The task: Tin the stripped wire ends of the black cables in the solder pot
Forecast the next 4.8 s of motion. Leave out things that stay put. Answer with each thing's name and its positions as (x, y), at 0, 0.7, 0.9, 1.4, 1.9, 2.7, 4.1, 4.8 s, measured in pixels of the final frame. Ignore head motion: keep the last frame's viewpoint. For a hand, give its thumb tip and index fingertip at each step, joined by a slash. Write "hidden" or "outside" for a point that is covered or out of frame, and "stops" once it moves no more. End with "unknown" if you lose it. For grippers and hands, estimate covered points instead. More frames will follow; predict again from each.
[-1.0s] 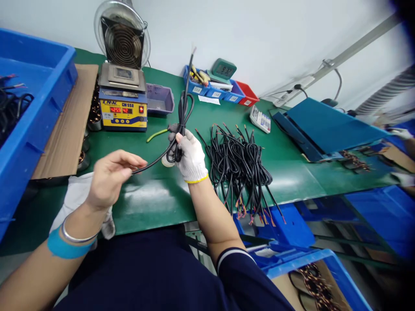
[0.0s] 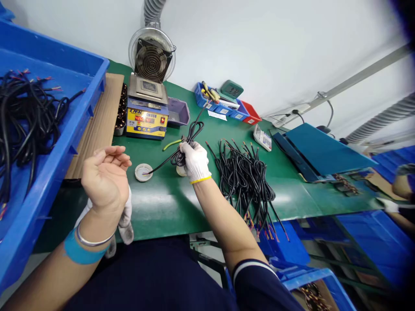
coiled black cable: (185, 145) (209, 126) (221, 133) (201, 163) (204, 167) (196, 182) outside outside
left hand: (100, 155)/(113, 151) (100, 154)/(111, 151) (96, 153)/(106, 150) (92, 154)/(103, 150) (97, 153)/(108, 151) (104, 152)/(115, 151) (126, 156)/(136, 158) (129, 156)/(138, 159)
right hand: (182, 143)/(184, 145) (198, 132)/(199, 129) (216, 145)/(210, 135) (218, 164)/(212, 164) (218, 165)/(216, 168) (206, 191)/(195, 183) (194, 2)/(188, 12) outside/(221, 1)

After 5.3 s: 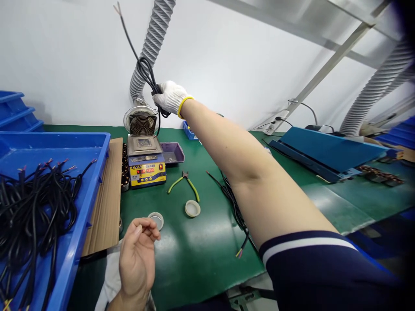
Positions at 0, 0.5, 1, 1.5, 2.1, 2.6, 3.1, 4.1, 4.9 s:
coiled black cable: (155, 88) (149, 100) (215, 195) (220, 204) (221, 211) (223, 206) (157, 89) (118, 110) (169, 96)
left hand: (140, 225)/(149, 225) (135, 217)/(135, 213) (147, 219)/(143, 218) (149, 217)/(144, 217) (150, 218)/(145, 221) (148, 221)/(142, 225) (155, 226)/(150, 229) (152, 220)/(152, 226) (152, 222)/(149, 226)
right hand: (155, 98)/(154, 101) (144, 115)/(142, 113) (208, 198)/(207, 188) (212, 208)/(210, 198) (214, 215)/(211, 203) (217, 210)/(214, 200) (156, 101)/(154, 101) (125, 118)/(124, 118) (164, 109)/(157, 105)

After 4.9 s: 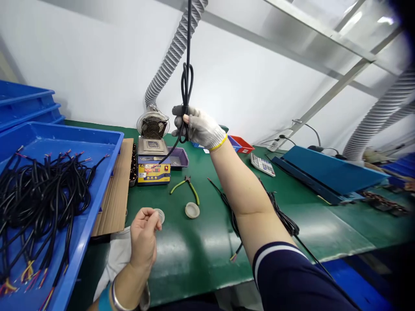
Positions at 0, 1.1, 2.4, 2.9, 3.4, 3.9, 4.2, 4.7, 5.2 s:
coiled black cable: hidden (244, 212) (220, 230) (219, 244) (217, 251) (211, 271) (194, 291) (208, 268) (217, 253)
left hand: (159, 210)/(155, 215) (163, 212)/(160, 214) (174, 214)/(169, 208) (174, 212)/(168, 213) (176, 214)/(169, 218) (171, 218)/(171, 219) (167, 216)/(165, 217) (175, 219)/(169, 218) (177, 225)/(174, 234)
right hand: (180, 116)/(175, 111) (229, 211)/(235, 204) (222, 234)/(214, 226) (218, 249)/(210, 242) (217, 256)/(207, 248) (213, 283)/(204, 274) (200, 303)/(191, 291) (210, 278)/(200, 268) (217, 257)/(208, 249)

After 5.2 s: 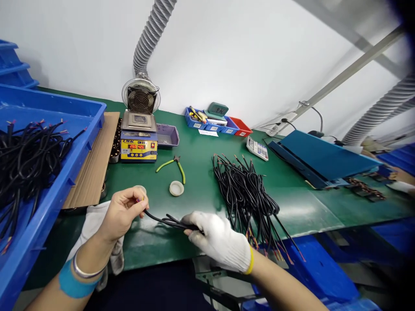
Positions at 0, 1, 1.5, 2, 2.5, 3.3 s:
coiled black cable: (188, 226) (188, 227) (216, 148) (187, 157) (159, 167) (179, 145)
left hand: (148, 200)/(145, 209) (144, 191)/(146, 188) (155, 195)/(159, 187) (169, 212)/(167, 216) (175, 238)/(177, 251) (123, 191)/(130, 201)
right hand: (190, 230)/(183, 223) (187, 234)/(179, 226) (215, 145)/(216, 143) (188, 150)/(191, 149) (151, 159)/(154, 158) (179, 140)/(180, 140)

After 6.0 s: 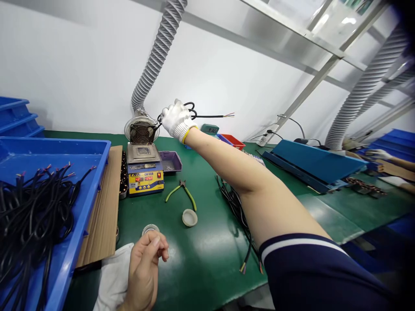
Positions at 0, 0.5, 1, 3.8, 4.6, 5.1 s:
coiled black cable: hidden hidden (177, 105) (179, 138) (152, 113) (160, 132)
left hand: (159, 236)/(163, 250) (160, 238)/(163, 253) (162, 237)/(165, 252) outside outside outside

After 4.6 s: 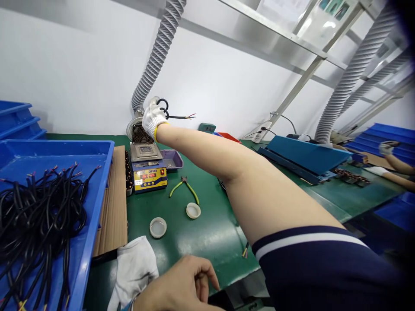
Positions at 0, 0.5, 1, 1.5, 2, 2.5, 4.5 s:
coiled black cable: (156, 112) (165, 129) (176, 151) (185, 161) (209, 231) (214, 248) hidden

